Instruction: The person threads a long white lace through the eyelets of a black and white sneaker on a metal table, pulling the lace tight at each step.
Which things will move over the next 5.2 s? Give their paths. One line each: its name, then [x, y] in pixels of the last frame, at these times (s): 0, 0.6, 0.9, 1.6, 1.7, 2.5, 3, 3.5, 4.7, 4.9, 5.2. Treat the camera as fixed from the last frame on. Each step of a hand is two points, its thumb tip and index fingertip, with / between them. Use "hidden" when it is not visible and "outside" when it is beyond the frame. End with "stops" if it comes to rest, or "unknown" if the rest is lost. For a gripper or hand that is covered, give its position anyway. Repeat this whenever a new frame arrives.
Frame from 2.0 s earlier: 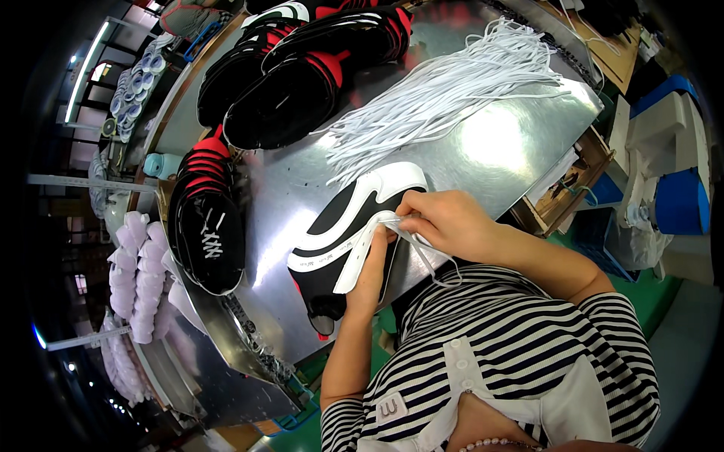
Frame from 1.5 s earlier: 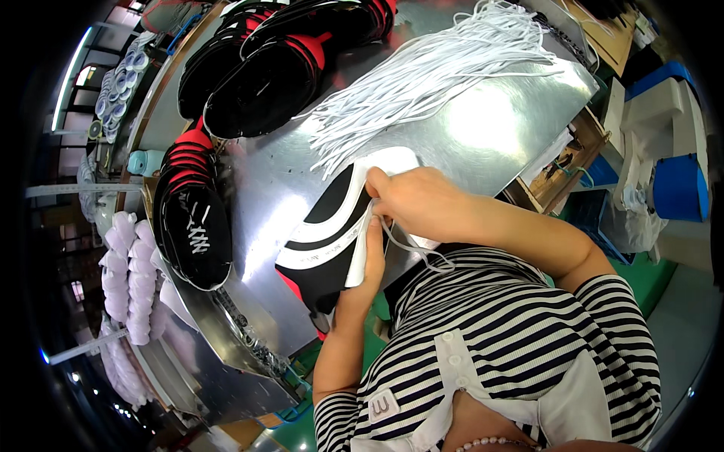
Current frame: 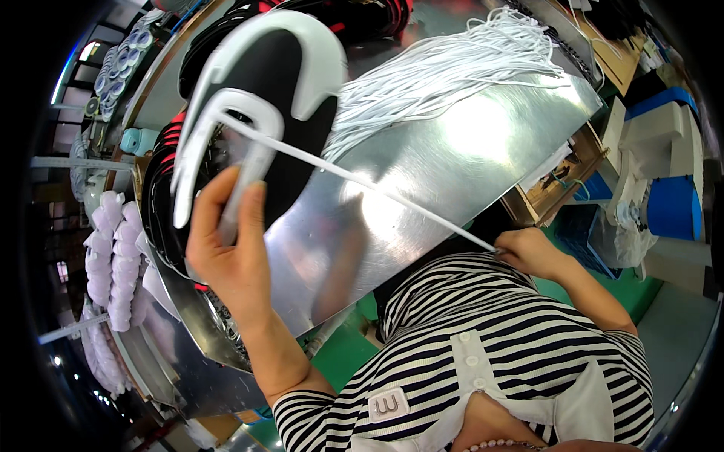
black and white sneaker upper: [260, 130] [369, 198] [366, 200] [362, 196] [362, 197] [365, 192] [353, 199] [357, 193] [368, 182] stops
long white shoelace: [356, 179] [420, 198] [414, 196] [381, 177] [381, 178] [422, 233] [409, 233] [415, 226] [382, 170] [375, 170] [374, 175]
small metal lacing hook: [500, 251] [406, 140] [400, 145] [405, 197] [404, 199] [455, 134] [438, 153] [440, 147] [427, 152] [401, 161] [420, 139]
left hand: [253, 185]/[238, 170] [382, 197]/[372, 185] [385, 194]/[376, 198] [380, 192]/[370, 198] [381, 194]/[372, 197] [383, 230]/[395, 209] [391, 216]/[388, 222] [371, 200]/[374, 199] [352, 185]/[349, 188] [355, 181]/[353, 183] [346, 181]/[349, 183]
right hand: [493, 263]/[497, 255] [387, 150]/[398, 161] [395, 152]/[397, 151] [412, 202]/[418, 201] [411, 204]/[417, 201] [438, 159]/[440, 134] [412, 183]/[423, 140] [413, 172]/[426, 144] [415, 154]/[431, 149] [398, 160]/[414, 155] [408, 144]/[413, 147]

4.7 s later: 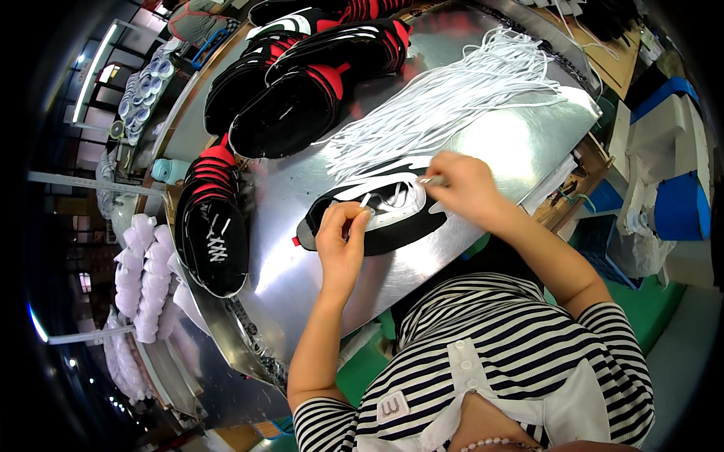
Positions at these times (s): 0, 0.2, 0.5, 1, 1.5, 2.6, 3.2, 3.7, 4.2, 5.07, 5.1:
black and white sneaker upper: [379, 211] [377, 211] [376, 211] [382, 209] [381, 216] [381, 221] [376, 226] [380, 233] [383, 239] [387, 224] [388, 227]
long white shoelace: [390, 200] [384, 200] [383, 205] [300, 223] [417, 240] [413, 235] [423, 236] [419, 233] [315, 241] [407, 218] [407, 218]
small metal lacing hook: [431, 181] [410, 190] [424, 169] [427, 166] [449, 153] [401, 199] [399, 205] [397, 186] [404, 205] [415, 239] [415, 241]
left hand: [365, 214]/[362, 217] [367, 211]/[365, 212] [359, 211]/[362, 213] [187, 266]/[187, 265] [408, 294]/[405, 290] [383, 210]/[387, 217] [391, 220]/[392, 232] [394, 222]/[387, 209] [159, 334]/[151, 321] [397, 244]/[381, 242] [397, 245]/[382, 243]
right hand: [420, 184]/[435, 178] [407, 190]/[421, 184] [414, 175]/[419, 177] [421, 171]/[427, 170] [432, 163]/[429, 173] [394, 212]/[398, 194] [401, 211]/[407, 203] [399, 192]/[396, 185] [392, 183]/[398, 176] [421, 246]/[422, 236] [420, 246]/[422, 236]

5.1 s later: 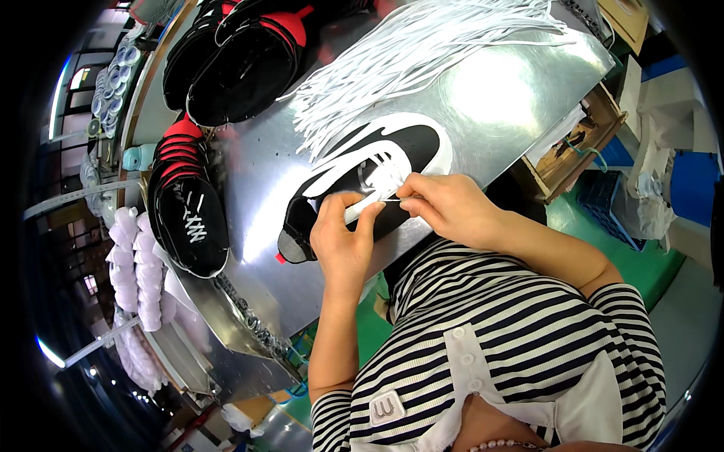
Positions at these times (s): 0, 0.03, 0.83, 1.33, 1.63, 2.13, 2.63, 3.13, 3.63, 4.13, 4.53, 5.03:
black and white sneaker upper: [364, 184] [366, 187] [358, 202] [366, 212] [361, 210] [358, 207] [362, 196] [360, 182] [369, 168] [360, 153] [365, 163] [370, 168]
long white shoelace: [387, 175] [387, 175] [373, 221] [379, 207] [384, 210] [383, 210] [400, 196] [384, 178] [405, 182] [398, 161] [405, 184] [388, 165]
small metal lacing hook: [398, 200] [398, 202] [375, 205] [370, 138] [371, 173] [371, 198] [414, 167] [415, 191] [446, 177] [435, 167] [425, 159] [412, 148]
left hand: [378, 206]/[359, 205] [379, 207]/[361, 206] [384, 231]/[373, 232] [393, 241]/[375, 229] [361, 202]/[336, 193] [365, 207]/[341, 196] [348, 204]/[331, 185] [382, 215]/[367, 197] [389, 195]/[379, 184] [385, 196]/[378, 183] [383, 188]/[379, 176] [397, 192]/[384, 176]
right hand: [406, 207]/[407, 195] [405, 207]/[407, 195] [384, 212]/[376, 203] [352, 161]/[342, 151] [355, 190]/[355, 183] [381, 201]/[378, 182] [407, 178]/[410, 162] [416, 203]/[420, 191] [420, 190]/[424, 183] [422, 181]/[398, 196] [432, 241]/[427, 228] [392, 155]/[395, 142]

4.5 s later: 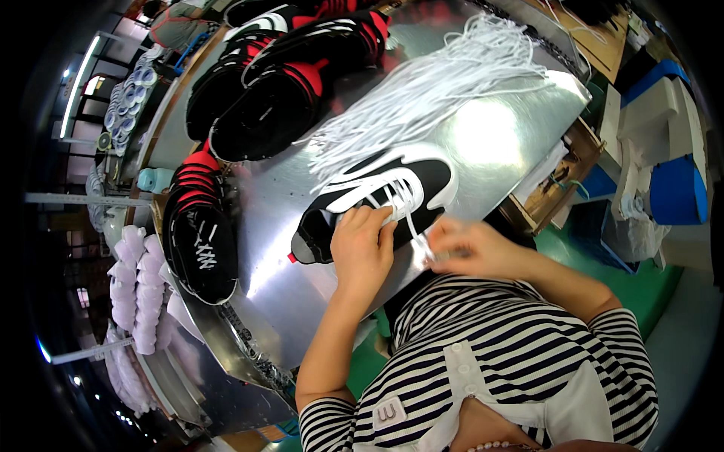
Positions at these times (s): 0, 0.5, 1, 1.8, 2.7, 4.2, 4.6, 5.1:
black and white sneaker upper: [376, 201] [379, 206] [384, 205] [385, 215] [386, 219] [375, 228] [378, 227] [384, 205]
long white shoelace: [409, 220] [395, 203] [399, 193] [417, 222] [415, 213] [399, 236] [397, 221] [397, 202]
small metal lacing hook: [427, 198] [416, 189] [434, 222] hidden hidden [415, 200] [424, 195] [400, 236]
left hand: [391, 223]/[388, 213] [402, 227]/[391, 214] [400, 219]/[385, 216] [402, 237]/[396, 234] [406, 249]/[402, 242] [378, 234]/[359, 209] [384, 236]/[366, 205] [374, 202]/[366, 185]
right hand: [433, 269]/[429, 259] [399, 194]/[402, 183] [434, 227]/[438, 218] [429, 233]/[436, 219] outside [419, 213]/[415, 198] [409, 206]/[402, 187] [393, 250]/[387, 239]

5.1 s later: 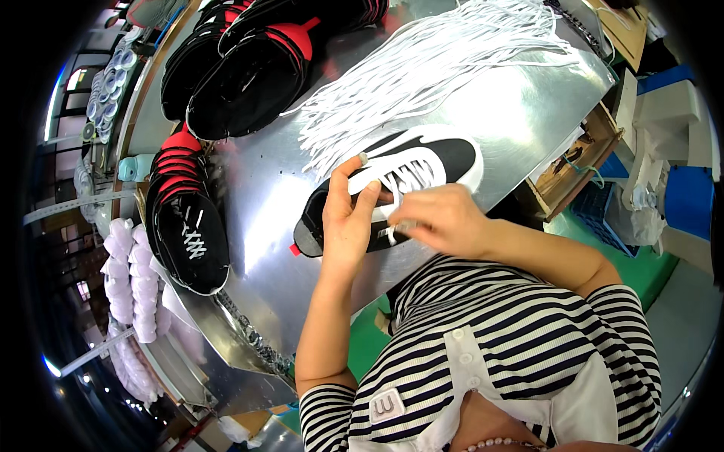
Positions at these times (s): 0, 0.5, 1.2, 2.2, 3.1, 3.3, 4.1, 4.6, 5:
black and white sneaker upper: [387, 188] [374, 203] [368, 205] [369, 224] [191, 256] [178, 232] stops
long white shoelace: [403, 186] [392, 195] [388, 192] [384, 222] [197, 260] [185, 231] stops
small metal lacing hook: [406, 226] [422, 222] [417, 225] [402, 200] hidden hidden hidden hidden hidden
black and white sneaker upper: [246, 85] [246, 85] [246, 85] [246, 85] [246, 85] [246, 85] [203, 178] [289, 253] [313, 231]
long white shoelace: hidden hidden hidden hidden hidden hidden [390, 153] [395, 235] [390, 229]
left hand: [376, 185]/[366, 163] [375, 239]/[362, 229] [387, 230]/[370, 219] [392, 254]/[370, 236] [220, 209]/[190, 210] [203, 179]/[176, 186] [226, 201]/[198, 189] [292, 251]/[278, 249] [309, 208]/[327, 200]
right hand: [399, 242]/[392, 230] [399, 233]/[404, 225] [414, 232]/[419, 220] [398, 212]/[399, 200] [345, 135]/[341, 126] [359, 135]/[356, 127] [397, 143]/[398, 141] [340, 203]/[346, 204] [326, 197]/[330, 195]

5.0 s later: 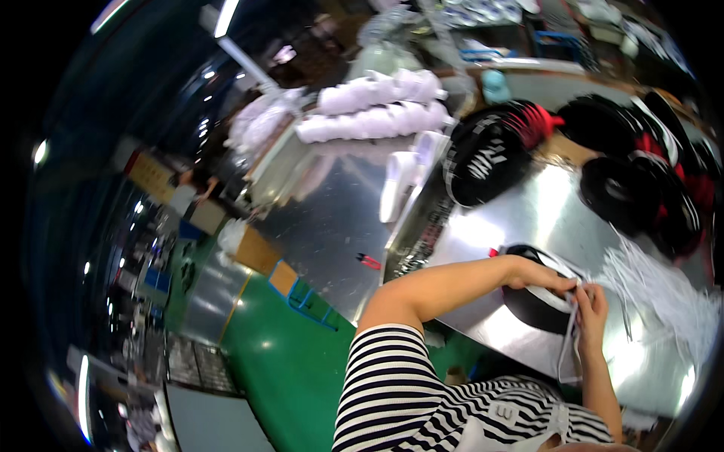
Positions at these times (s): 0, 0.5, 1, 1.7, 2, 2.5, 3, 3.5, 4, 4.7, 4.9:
small metal lacing hook: hidden [610, 315] [605, 329] [598, 321] [607, 316] [620, 308] [626, 288] [564, 349] [593, 338] [629, 321] [602, 355]
black and white sneaker upper: [543, 289] [579, 294] [581, 299] [568, 307] [565, 312] [568, 302] [566, 295] [605, 256] [589, 315] [597, 318] [603, 323]
long white shoelace: [568, 345] [572, 357] [569, 376] [561, 379] [553, 387] [560, 378] [560, 378] [561, 300] [592, 354] [602, 346] [603, 328]
left hand: [572, 282]/[564, 287] [591, 294]/[597, 305] [594, 309]/[596, 305] [582, 321]/[593, 309] [572, 326]/[587, 309] [558, 309]/[559, 306] [556, 333]/[568, 311] [556, 269]/[556, 255] [573, 329]/[578, 319] [600, 330]/[586, 326] [602, 328]/[582, 324]
right hand: [580, 289]/[580, 291] [599, 307]/[597, 305] [596, 327]/[594, 328] [596, 326]/[603, 320] [582, 316]/[592, 310] [598, 313]/[612, 298] [609, 281]/[620, 276] [558, 354]/[560, 350] [603, 380]/[599, 382] [626, 325]/[627, 323] [601, 355]/[602, 355]

